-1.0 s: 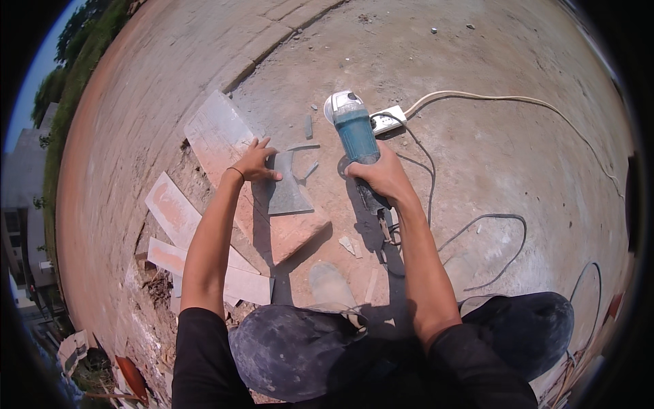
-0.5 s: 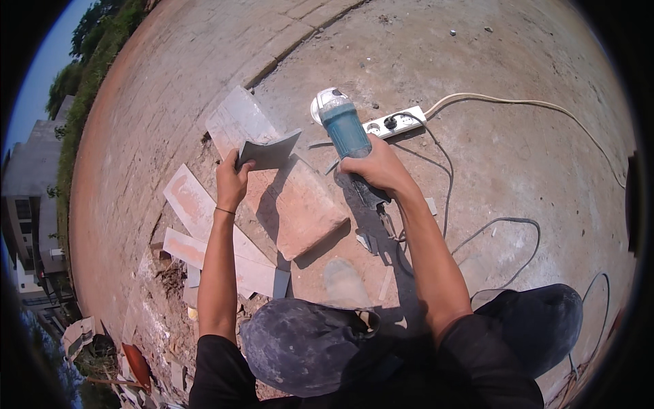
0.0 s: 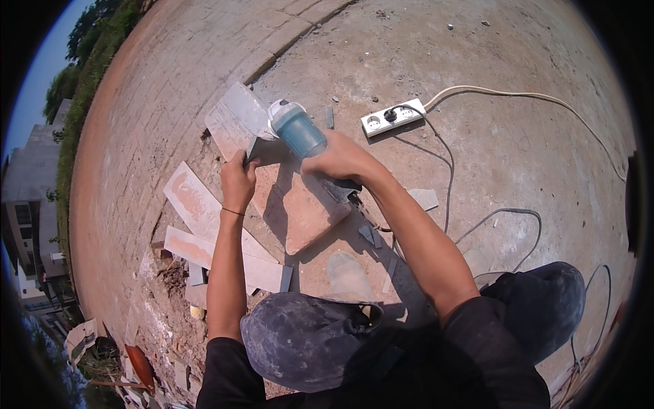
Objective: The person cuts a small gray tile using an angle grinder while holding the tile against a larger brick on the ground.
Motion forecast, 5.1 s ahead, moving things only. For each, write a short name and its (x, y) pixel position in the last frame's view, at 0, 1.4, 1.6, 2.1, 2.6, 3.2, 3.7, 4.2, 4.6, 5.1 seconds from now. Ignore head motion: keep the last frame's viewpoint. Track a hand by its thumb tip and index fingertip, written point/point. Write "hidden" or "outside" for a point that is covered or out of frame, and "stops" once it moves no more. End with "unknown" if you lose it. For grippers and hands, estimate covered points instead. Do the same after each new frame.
right hand: (308, 169)/(314, 150) (302, 176)/(310, 157) (305, 175)/(312, 157) (309, 176)/(316, 156) (307, 177)/(315, 160) (303, 180)/(310, 168) stops

